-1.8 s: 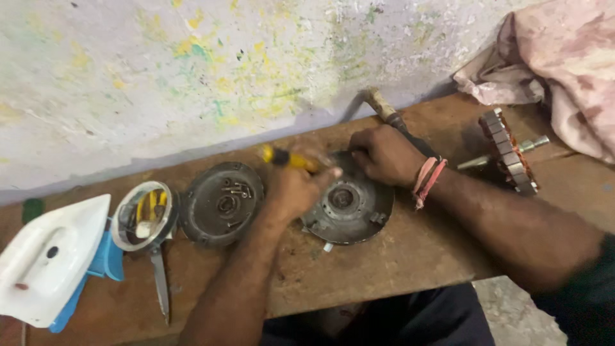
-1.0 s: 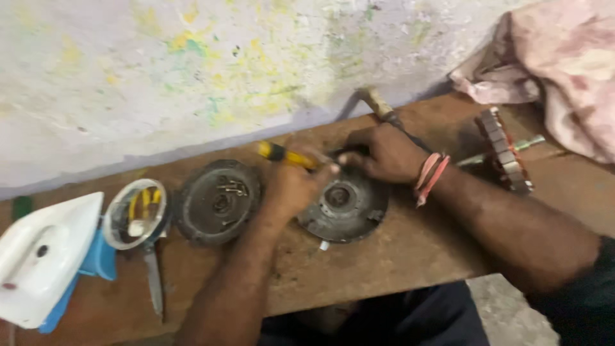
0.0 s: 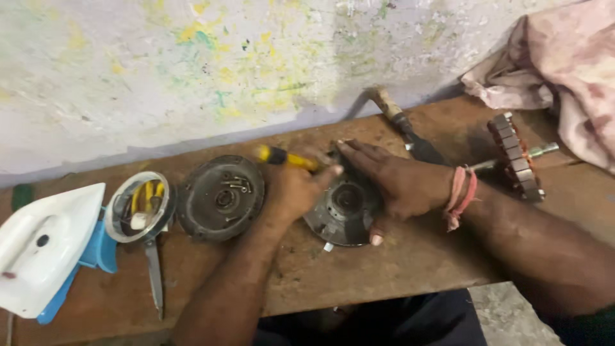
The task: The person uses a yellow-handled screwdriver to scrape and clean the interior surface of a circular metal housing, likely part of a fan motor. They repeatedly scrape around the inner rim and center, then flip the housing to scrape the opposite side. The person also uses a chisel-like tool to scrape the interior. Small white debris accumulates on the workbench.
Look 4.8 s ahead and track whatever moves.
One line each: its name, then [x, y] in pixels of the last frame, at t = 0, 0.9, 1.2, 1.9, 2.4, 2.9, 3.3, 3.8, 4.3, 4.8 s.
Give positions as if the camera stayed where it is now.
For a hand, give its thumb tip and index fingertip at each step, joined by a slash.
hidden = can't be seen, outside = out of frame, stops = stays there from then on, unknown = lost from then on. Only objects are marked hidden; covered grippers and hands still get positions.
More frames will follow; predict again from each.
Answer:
yellow-handled screwdriver with black tape: [303, 162] [282, 143] [283, 145] [297, 154] [290, 149] [282, 144] [319, 170] [400, 112] [387, 126] [385, 125]
left hand: [328, 165]/[314, 155] [322, 158]/[311, 155] [322, 160]/[314, 151] [334, 168]/[321, 162] [332, 167]/[318, 163] [328, 160]/[315, 154] [363, 173]/[341, 162] [316, 167]/[307, 152] [323, 165]/[316, 148] [320, 178]/[311, 159]
right hand: [377, 246]/[340, 142] [380, 243]/[341, 141] [379, 241]/[341, 143] [379, 245]/[339, 148] [380, 243]/[341, 145] [376, 242]/[335, 145] [346, 181]/[332, 141] [363, 138]/[353, 144] [356, 148]/[350, 142] [356, 148]/[358, 145]

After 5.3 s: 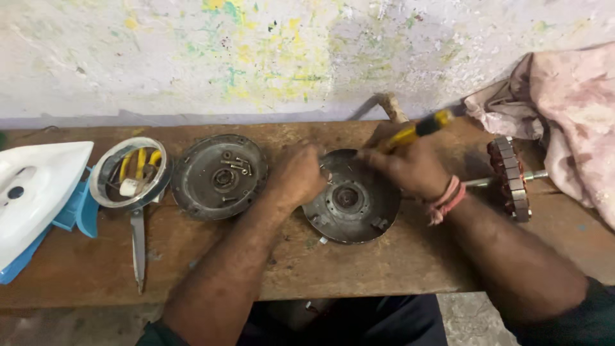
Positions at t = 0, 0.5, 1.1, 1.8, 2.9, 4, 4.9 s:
yellow-handled screwdriver with black tape: [397, 139] [400, 137] [387, 159] [391, 160] [389, 165] [397, 129] [398, 125]
left hand: [322, 175]/[320, 156] [325, 175]/[318, 157] [323, 175]/[319, 157] [327, 176]/[325, 156] [322, 180]/[324, 161] [315, 176]/[316, 169] [320, 179]/[318, 163]
right hand: [364, 154]/[371, 147] [364, 153]/[368, 152] [355, 170]/[365, 165] [361, 172]/[365, 167] [356, 178]/[358, 172] [364, 144]/[367, 136] [371, 141]/[375, 140]

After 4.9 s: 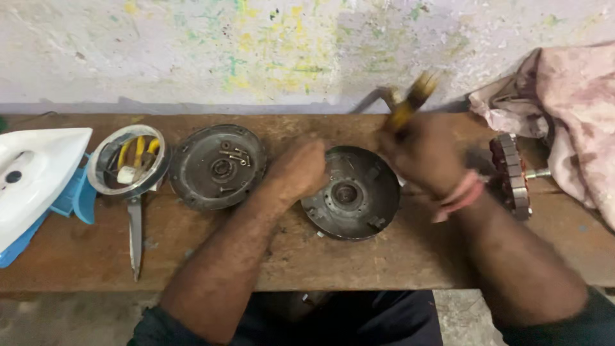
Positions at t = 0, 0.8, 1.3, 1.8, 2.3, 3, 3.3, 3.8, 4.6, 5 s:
yellow-handled screwdriver with black tape: [399, 117] [395, 122] [403, 126] [399, 130] [397, 126] [401, 144] [404, 144] [387, 148] [391, 152] [404, 141]
left hand: [320, 172]/[318, 156] [320, 173]/[321, 157] [318, 172]/[319, 160] [318, 170]/[321, 157] [315, 171]/[318, 156] [322, 172]/[325, 142] [322, 174]/[327, 147] [322, 173]/[330, 145] [318, 174]/[321, 155] [321, 174]/[333, 143]
right hand: [371, 133]/[376, 133] [372, 139]/[374, 135] [372, 144]/[373, 138] [370, 149]/[373, 143] [365, 146]/[366, 143] [360, 164]/[359, 158] [365, 161]/[364, 154] [360, 163]/[362, 157] stops

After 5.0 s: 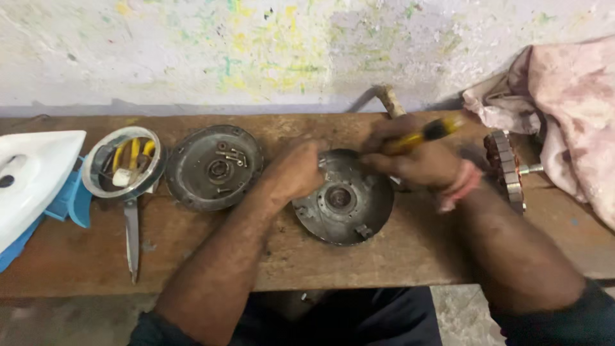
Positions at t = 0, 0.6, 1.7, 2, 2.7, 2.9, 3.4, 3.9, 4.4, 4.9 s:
yellow-handled screwdriver with black tape: [404, 142] [414, 144] [413, 146] [414, 144] [390, 158] [439, 128] [423, 79] [416, 97] [378, 111] [375, 115]
left hand: [320, 176]/[332, 145] [323, 176]/[327, 148] [324, 175]/[328, 152] [321, 176]/[329, 150] [319, 175]/[324, 153] [338, 163]/[336, 123] [339, 129]/[331, 130] [298, 106]/[292, 103] [331, 180]/[329, 149] [329, 183]/[328, 147]
right hand: [362, 165]/[362, 161] [365, 166]/[369, 164] [367, 171]/[368, 166] [364, 170]/[367, 169] [365, 172]/[363, 166] [381, 128]/[389, 132] [356, 119]/[352, 113] [365, 136]/[370, 131] [350, 153]/[354, 146] [345, 155]/[349, 149]

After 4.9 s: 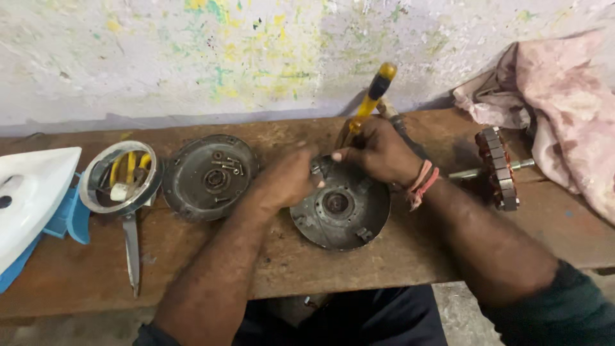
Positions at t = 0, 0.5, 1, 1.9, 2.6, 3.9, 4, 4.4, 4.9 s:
yellow-handled screwdriver with black tape: [363, 112] [360, 110] [365, 107] [355, 116] [368, 124] [366, 144] [356, 150] [395, 124] [365, 116]
deep round grey metal motor housing: [339, 202] [340, 200] [340, 200] [339, 200] [339, 201] [344, 199] [348, 199] [351, 196] [342, 195]
left hand: [323, 182]/[320, 147] [318, 180]/[317, 156] [317, 180]/[317, 156] [317, 181]/[315, 156] [320, 182]/[315, 153] [316, 185]/[307, 172] [318, 188]/[310, 166] [327, 191]/[319, 157] [326, 198]/[316, 152]
right hand: [336, 154]/[339, 147] [340, 155]/[343, 150] [344, 149]/[349, 143] [334, 155]/[339, 147] [340, 161]/[344, 154] [341, 161]/[336, 152] [345, 168]/[342, 165] [359, 150]/[351, 147] [341, 151]/[345, 149]

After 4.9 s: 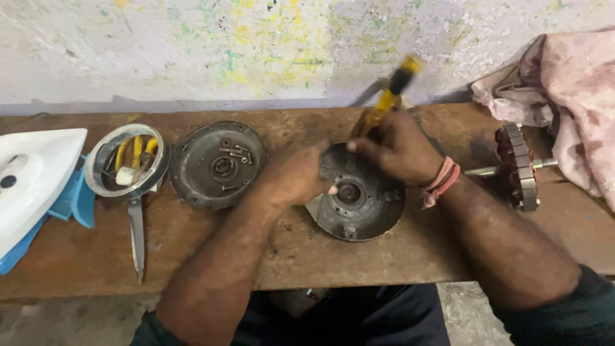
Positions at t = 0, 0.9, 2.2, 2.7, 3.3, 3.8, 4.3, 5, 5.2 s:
yellow-handled screwdriver with black tape: [380, 111] [378, 143] [396, 127] [384, 143] [397, 141] [389, 139] [397, 139] [380, 141] [432, 116]
left hand: [334, 194]/[325, 146] [332, 190]/[327, 149] [331, 191]/[327, 144] [336, 194]/[329, 147] [336, 191]/[333, 139] [335, 194]/[325, 145] [336, 195]/[328, 143] [331, 193]/[326, 151] [326, 182]/[331, 130]
right hand: [353, 146]/[357, 144] [358, 162]/[351, 156] [355, 164]/[357, 158] [359, 169]/[354, 163] [361, 171]/[357, 165] [357, 170]/[355, 162] [358, 172]/[356, 165] [351, 167]/[352, 161] [374, 141]/[374, 136]

